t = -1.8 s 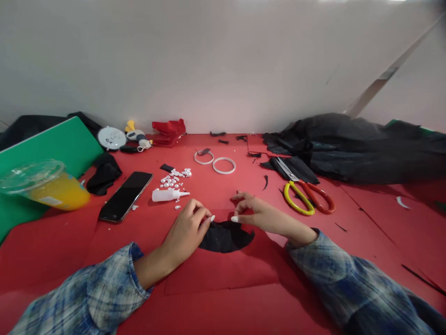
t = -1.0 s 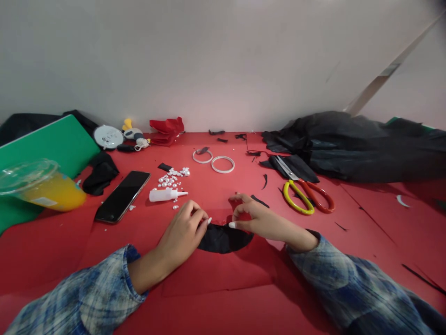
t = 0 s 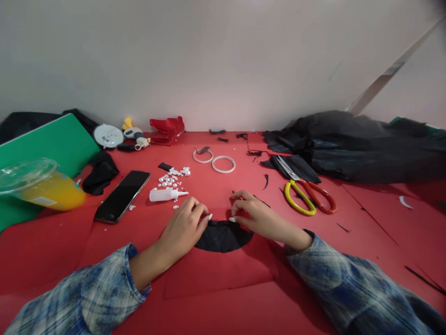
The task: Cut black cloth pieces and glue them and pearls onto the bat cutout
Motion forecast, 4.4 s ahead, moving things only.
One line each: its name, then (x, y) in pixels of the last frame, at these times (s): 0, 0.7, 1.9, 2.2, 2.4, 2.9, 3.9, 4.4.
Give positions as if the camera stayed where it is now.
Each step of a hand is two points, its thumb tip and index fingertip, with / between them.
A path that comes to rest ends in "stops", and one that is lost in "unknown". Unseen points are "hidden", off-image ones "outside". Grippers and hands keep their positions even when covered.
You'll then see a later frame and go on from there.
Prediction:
black cloth bat cutout on red sheet: (224, 236) (213, 232) (220, 221) (220, 221) (220, 217) (220, 221) (213, 246) (213, 246)
left hand: (206, 214)/(206, 217) (205, 216)/(206, 218) (206, 241)/(216, 231) (208, 241)/(216, 233) (205, 239)/(212, 235) (210, 246)/(217, 238) (199, 222)/(208, 209) (203, 229)/(214, 220)
right hand: (236, 215)/(232, 219) (230, 242)/(220, 238) (238, 240)/(227, 225) (240, 239)/(228, 224) (248, 232)/(238, 226) (234, 246)/(225, 229) (252, 208)/(252, 200) (241, 227)/(230, 222)

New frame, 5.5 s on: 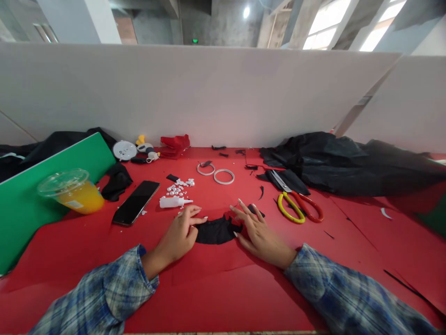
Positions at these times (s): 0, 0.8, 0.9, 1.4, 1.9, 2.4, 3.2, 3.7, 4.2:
small white glue bottle: (174, 202) (174, 202) (174, 202) (174, 202) (174, 202) (175, 202) (179, 201) (186, 202) (188, 203)
left hand: (190, 225)/(200, 211) (191, 212)/(184, 186) (187, 207)/(178, 181) (267, 244)/(256, 198) (246, 204)/(246, 178) (198, 192)/(194, 178) (189, 202)/(182, 195) (191, 198)/(186, 198) (193, 197)/(188, 200)
right hand: (238, 231)/(229, 210) (239, 232)/(229, 210) (238, 231)/(231, 208) (263, 169)/(260, 154) (254, 166)/(252, 152) (215, 203)/(214, 181) (202, 242)/(203, 220) (204, 229)/(204, 219) (205, 229)/(205, 222)

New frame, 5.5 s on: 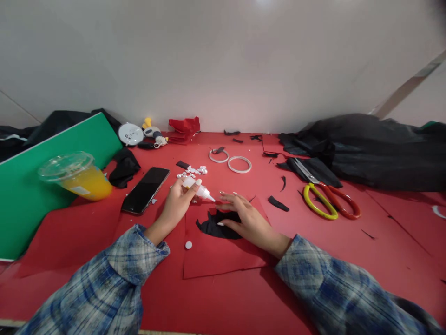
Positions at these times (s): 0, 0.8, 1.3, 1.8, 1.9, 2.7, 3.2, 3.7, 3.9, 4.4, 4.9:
small white glue bottle: (199, 190) (205, 192) (213, 193) (213, 192) (213, 191) (192, 183) (178, 168) (234, 187) (230, 185) (228, 189) (230, 191)
left hand: (201, 181)/(197, 185) (209, 187)/(205, 189) (217, 192)/(212, 187) (219, 193)/(212, 188) (218, 192)/(211, 186) (197, 179)/(189, 179) (190, 165)/(182, 166) (237, 186)/(229, 184) (234, 185)/(226, 183) (230, 186)/(223, 186) (231, 183)/(225, 187)
right hand: (221, 220)/(216, 203) (231, 205)/(225, 191) (231, 205)/(223, 191) (231, 205)/(223, 189) (231, 206)/(224, 191) (231, 214)/(217, 197) (259, 189)/(253, 175) (245, 217)/(243, 206) stops

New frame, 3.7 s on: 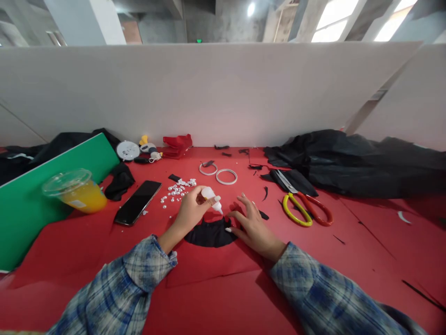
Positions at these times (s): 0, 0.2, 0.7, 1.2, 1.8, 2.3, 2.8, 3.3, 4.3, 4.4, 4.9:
small white glue bottle: (212, 198) (209, 197) (209, 200) (210, 201) (207, 200) (214, 201) (203, 193) (193, 186) (167, 183) stops
left hand: (218, 197)/(212, 195) (215, 196)/(210, 195) (212, 197)/(208, 197) (213, 194)/(209, 198) (210, 194)/(206, 197) (217, 199)/(214, 199) (207, 191)/(203, 190) (197, 185)/(192, 182) (231, 215)/(231, 197) (236, 221)/(234, 210) (226, 220)/(231, 219)
right hand: (229, 226)/(227, 216) (229, 226)/(225, 217) (230, 225)/(226, 220) (229, 226)/(225, 219) (231, 224)/(224, 221) (231, 225)/(224, 223) (232, 224)/(224, 223) (229, 225)/(224, 211) (258, 197)/(233, 199) (255, 199)/(231, 203) (245, 206)/(227, 210)

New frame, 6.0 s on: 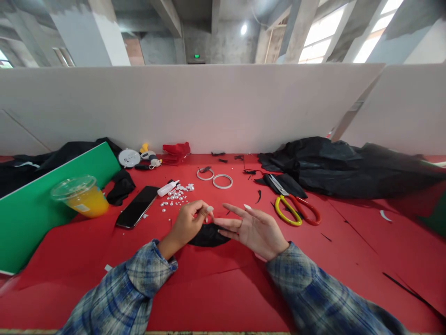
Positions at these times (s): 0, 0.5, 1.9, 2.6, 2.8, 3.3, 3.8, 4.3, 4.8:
left hand: (212, 206)/(210, 220) (209, 201)/(207, 219) (185, 180)/(206, 178) (195, 168)/(199, 186) (198, 175)/(203, 199) (225, 199)/(218, 205) (206, 191)/(207, 196) (214, 197)/(217, 212) (191, 188)/(200, 207)
right hand: (244, 207)/(223, 207) (248, 204)/(227, 202) (220, 222)/(225, 187) (217, 215)/(236, 180) (236, 198)/(239, 176) (230, 198)/(232, 180) (239, 191)/(217, 189) (239, 194)/(215, 196) (212, 217)/(214, 209)

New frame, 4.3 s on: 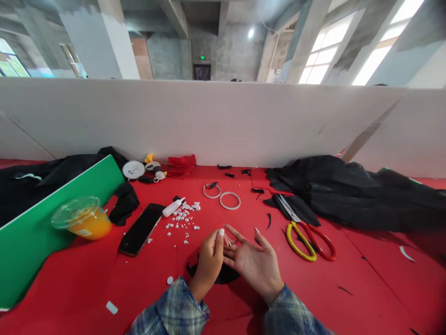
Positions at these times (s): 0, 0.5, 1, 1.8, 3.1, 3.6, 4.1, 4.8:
black cloth bat cutout on red sheet: (224, 273) (224, 273) (224, 273) (224, 273) (224, 273) (218, 269) (233, 289) (233, 289)
left hand: (226, 231)/(228, 246) (200, 218)/(209, 238) (214, 222)/(221, 233) (216, 224)/(217, 240) (295, 291)/(301, 267) (190, 274)/(192, 253) (187, 228)/(188, 227) (186, 222)/(190, 217)
right hand: (252, 227)/(226, 227) (224, 255)/(224, 241) (237, 237)/(229, 235) (226, 257)/(228, 230) (283, 238)/(291, 209) outside/(247, 300) (314, 308)/(310, 306) (312, 300)/(311, 280)

